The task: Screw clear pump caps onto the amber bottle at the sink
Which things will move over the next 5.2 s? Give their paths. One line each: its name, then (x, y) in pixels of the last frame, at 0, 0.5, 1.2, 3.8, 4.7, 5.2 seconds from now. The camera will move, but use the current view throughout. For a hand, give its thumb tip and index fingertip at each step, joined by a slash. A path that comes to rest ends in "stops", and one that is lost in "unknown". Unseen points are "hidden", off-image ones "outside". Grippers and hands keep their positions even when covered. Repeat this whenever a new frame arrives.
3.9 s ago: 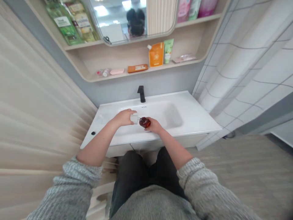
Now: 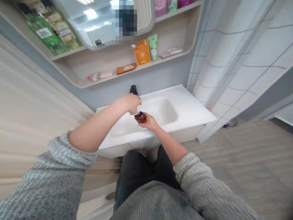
amber bottle: (141, 118) (141, 118) (141, 118) hidden (193, 106) (193, 106)
small clear bottle: (138, 109) (139, 109) hidden (128, 127) (141, 122) (143, 122)

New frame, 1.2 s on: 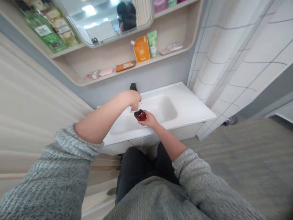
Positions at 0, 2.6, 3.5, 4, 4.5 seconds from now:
amber bottle: (141, 116) hidden (193, 103) stops
small clear bottle: hidden (128, 125) (141, 120) stops
clear and white pump cap: hidden (97, 135) (97, 135) (100, 130) (107, 128)

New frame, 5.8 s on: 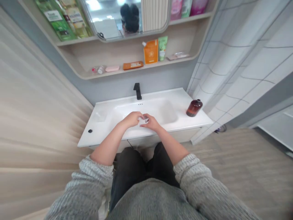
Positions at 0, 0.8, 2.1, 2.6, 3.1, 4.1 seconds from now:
left hand: (139, 120)/(144, 119) (140, 120)/(140, 118) (140, 121)/(142, 117) (143, 119)/(141, 120) (141, 120)/(143, 118) (132, 118)/(133, 114)

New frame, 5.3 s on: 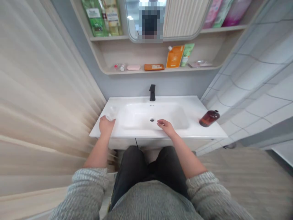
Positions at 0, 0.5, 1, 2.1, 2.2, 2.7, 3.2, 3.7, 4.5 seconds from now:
amber bottle: (209, 119) (209, 119) (209, 119) (209, 117) (209, 117) (182, 116) (159, 120) (155, 123) (156, 124)
small black cap: (103, 123) (103, 123) (107, 127) (140, 123) (140, 123) (140, 123) (140, 122) (139, 122) (155, 118)
left hand: (115, 120)/(106, 116) (104, 127)/(101, 120) (110, 126)/(108, 125) (141, 123)/(140, 123) (142, 123)/(140, 123) (142, 123)/(140, 123) (141, 123)/(140, 122) (141, 123)/(139, 122) (155, 119)/(156, 118)
right hand: (157, 123)/(157, 123) (158, 124)/(157, 123) (159, 123)/(158, 122) (201, 119)/(213, 116) (200, 119)/(212, 116) (176, 119)/(183, 113) (154, 125)/(158, 117) (151, 129)/(154, 119) (152, 130)/(153, 121)

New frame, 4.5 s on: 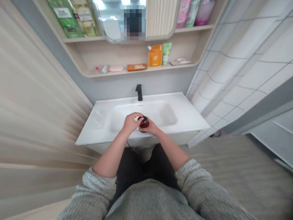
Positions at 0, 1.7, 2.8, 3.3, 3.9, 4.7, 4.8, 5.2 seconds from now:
amber bottle: (144, 123) hidden (135, 126) (93, 130) (89, 131) stops
small black cap: (141, 117) (140, 118) (134, 121) (87, 126) (83, 127) stops
left hand: (142, 119)/(143, 117) (144, 119)/(143, 114) (138, 131)/(132, 121) (99, 130)/(85, 128) (93, 133)/(80, 131) (117, 127)/(112, 133) stops

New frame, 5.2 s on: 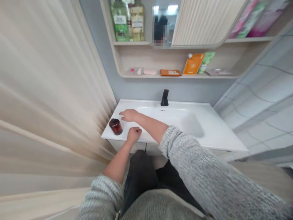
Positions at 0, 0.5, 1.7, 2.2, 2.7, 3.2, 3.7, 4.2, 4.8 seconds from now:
small clear bottle: (125, 119) (141, 116) (166, 134) (162, 134) stops
clear and white pump cap: hidden (142, 112) (168, 131) (165, 129) stops
left hand: (140, 130)/(136, 133) (141, 130)/(137, 135) (166, 134)/(166, 126) (165, 132)/(164, 129) (161, 132)/(158, 124) (162, 132)/(159, 123) (163, 132)/(160, 125) (163, 133)/(160, 125) (164, 133)/(162, 124)
right hand: (122, 119)/(120, 114) (145, 115)/(141, 111) (165, 140)/(165, 128) (161, 140)/(161, 129) stops

